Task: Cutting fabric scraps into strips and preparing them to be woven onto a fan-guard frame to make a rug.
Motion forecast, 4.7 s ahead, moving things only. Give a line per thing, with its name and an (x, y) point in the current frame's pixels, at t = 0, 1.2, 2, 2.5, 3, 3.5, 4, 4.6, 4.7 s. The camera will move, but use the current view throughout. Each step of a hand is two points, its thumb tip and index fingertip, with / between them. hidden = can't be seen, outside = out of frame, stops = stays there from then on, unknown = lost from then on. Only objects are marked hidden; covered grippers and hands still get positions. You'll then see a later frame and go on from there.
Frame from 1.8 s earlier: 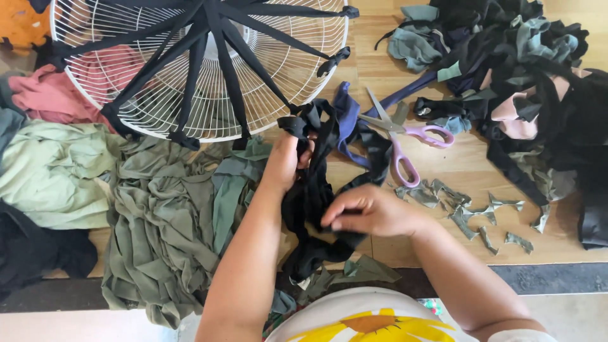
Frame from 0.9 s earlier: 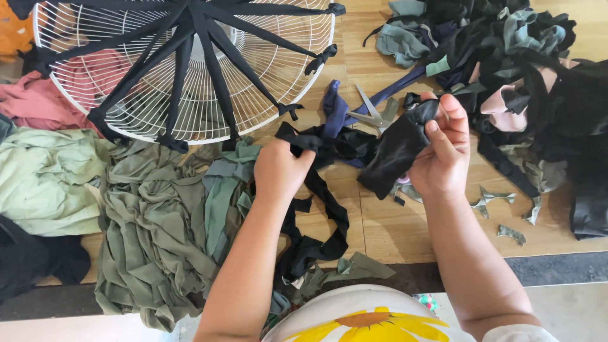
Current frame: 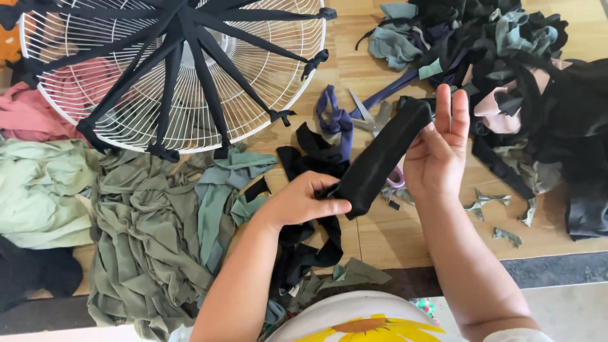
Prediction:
long black fabric strips: (337, 195) (297, 183) (292, 173) (296, 173) (294, 169) (290, 176) (298, 200) (324, 213) (327, 214)
knotted navy blue fabric strip: (337, 119) (362, 163) (363, 161) (417, 141) (390, 139) stops
left hand: (346, 211)/(352, 205) (243, 135)/(247, 142) (225, 146)/(240, 146) (251, 142)/(241, 132) (249, 149)/(249, 139) (239, 147)/(234, 138) (289, 149)/(286, 140) (328, 174)/(325, 153) (332, 180)/(329, 152)
right hand: (427, 128)/(460, 94) (419, 164)/(404, 169) (418, 128)/(426, 119) (355, 163)/(356, 127) (347, 175)/(344, 166) (375, 146)/(386, 122) (354, 170)/(356, 134) (358, 169)/(350, 172) (354, 177)/(343, 181)

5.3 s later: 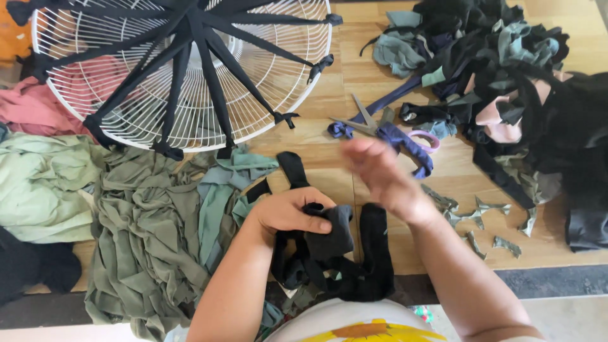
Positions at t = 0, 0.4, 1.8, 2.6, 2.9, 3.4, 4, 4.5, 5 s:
lilac-handled scissors: (374, 131) (374, 131) (374, 131) (374, 131) (371, 136) (370, 125) (318, 165) (302, 178) (301, 178)
long black fabric strips: (331, 242) (330, 217) (323, 207) (320, 206) (314, 204) (318, 206) (299, 195) (290, 193) (290, 194)
knotted navy blue fabric strip: (395, 138) (360, 164) (368, 176) (349, 180) stops
left hand: (323, 228)/(336, 212) (335, 200)/(336, 185) (297, 141)/(305, 143) (297, 140)/(297, 137) (293, 139)/(291, 136) (317, 148)/(316, 146) (264, 130)/(273, 130) (267, 130)/(269, 125) (266, 130)/(270, 126)
right hand: (381, 175)/(377, 133) (386, 169)/(376, 156) (398, 154)/(391, 147) (385, 149)/(395, 125) (390, 172)/(410, 147) (358, 165)/(362, 144) (342, 196)/(330, 196) (324, 209)/(314, 203) (323, 213)/(314, 201)

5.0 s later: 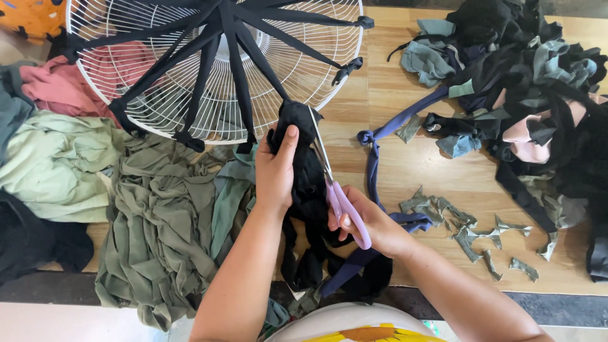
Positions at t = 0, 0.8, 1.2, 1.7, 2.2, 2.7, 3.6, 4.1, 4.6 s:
lilac-handled scissors: (330, 181) (335, 178) (335, 178) (341, 176) (343, 174) (352, 171) (361, 170) (363, 176) (365, 178)
left hand: (290, 129)/(293, 126) (287, 128)/(294, 125) (290, 130)/(295, 125) (273, 123)/(284, 126) (295, 131)/(297, 126) (283, 127)/(289, 127) (300, 135)/(306, 132) (303, 138)/(304, 131) (307, 144)/(307, 143)
right hand: (340, 217)/(330, 205) (338, 210)/(336, 205) (337, 209)/(337, 206) (347, 208)/(351, 203) (353, 203)/(350, 199) (365, 200)/(369, 197) (376, 201)/(376, 196) (378, 206)/(372, 197) (380, 210)/(377, 199)

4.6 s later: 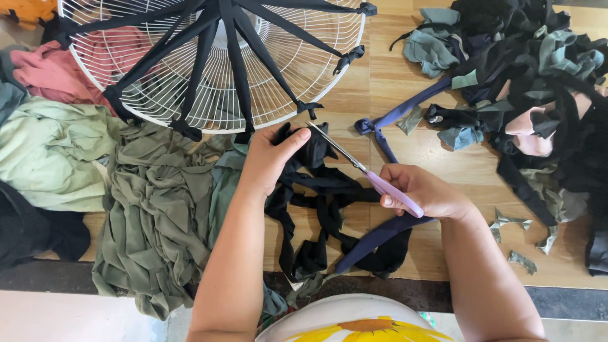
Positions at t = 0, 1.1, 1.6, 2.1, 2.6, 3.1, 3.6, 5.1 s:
lilac-handled scissors: (366, 171) (365, 175) (365, 175) (389, 132) (418, 119) (373, 134) (339, 171) (335, 171)
long black fabric strips: (318, 190) (321, 195) (321, 194) (329, 190) (339, 202) (328, 192) (310, 190) (307, 192)
left hand: (307, 136)/(307, 135) (319, 157)/(316, 151) (323, 160)/(320, 156) (322, 134)/(320, 128) (365, 176)/(361, 164) (324, 140)/(318, 129) (289, 121)/(283, 115) (277, 116)/(277, 116)
right hand: (381, 204)/(378, 193) (381, 207)/(392, 198) (381, 205)/(394, 196) (391, 169)/(382, 158) (378, 166)/(388, 149) (367, 172)/(371, 164) (349, 208)/(345, 195) (343, 205)/(347, 200)

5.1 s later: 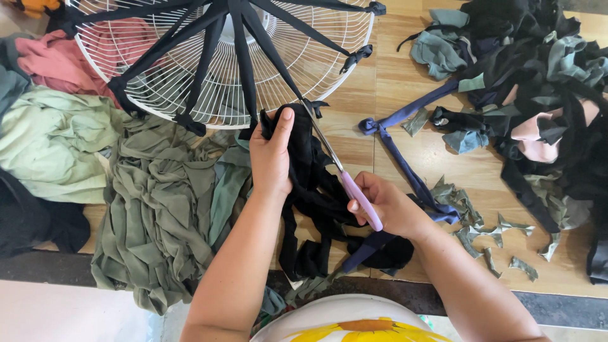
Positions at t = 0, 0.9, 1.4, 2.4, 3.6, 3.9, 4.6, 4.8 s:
lilac-handled scissors: (341, 170) (347, 168) (360, 154) (351, 166) (353, 165) (352, 166) (404, 125) (418, 121)
long black fabric strips: (313, 190) (314, 189) (315, 192) (318, 191) (316, 191) (315, 191) (327, 195) (336, 199)
left hand: (286, 113)/(286, 113) (299, 117)/(297, 117) (314, 124)/(312, 124) (305, 115)/(301, 113) (305, 113)/(301, 109) (303, 114)/(300, 108) (336, 134)/(342, 124) (359, 154)/(360, 143)
right hand: (348, 205)/(352, 199) (355, 199)/(358, 199) (365, 181)/(359, 188) (362, 204)/(353, 189) (360, 197)/(365, 195) (360, 198)/(365, 196) (375, 167)/(377, 153) (376, 165)/(385, 147)

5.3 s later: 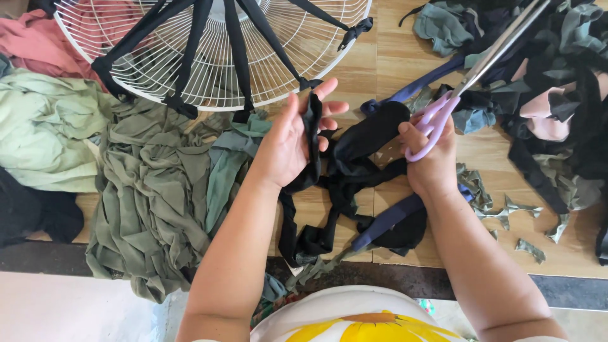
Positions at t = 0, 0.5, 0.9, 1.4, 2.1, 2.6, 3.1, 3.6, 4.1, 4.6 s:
lilac-handled scissors: (457, 92) (460, 106) (435, 106) (428, 107) (361, 135) (358, 139) stops
long black fabric strips: (337, 178) (345, 180) (348, 181) (348, 183) (328, 184) stops
left hand: (294, 96)/(332, 83) (356, 137)/(359, 102) (359, 138)/(359, 135) (357, 140)/(357, 132) (313, 109)/(304, 95) (312, 110)/(297, 97) (314, 110)/(295, 96) (318, 111)/(294, 96) (315, 109)/(288, 103) (314, 109)/(287, 103)
right hand: (405, 128)/(421, 115) (393, 137)/(419, 115) (379, 147)/(392, 133) (376, 149)/(391, 131) (367, 171)/(374, 150) (365, 175)/(376, 155) (365, 177)/(376, 158) stops

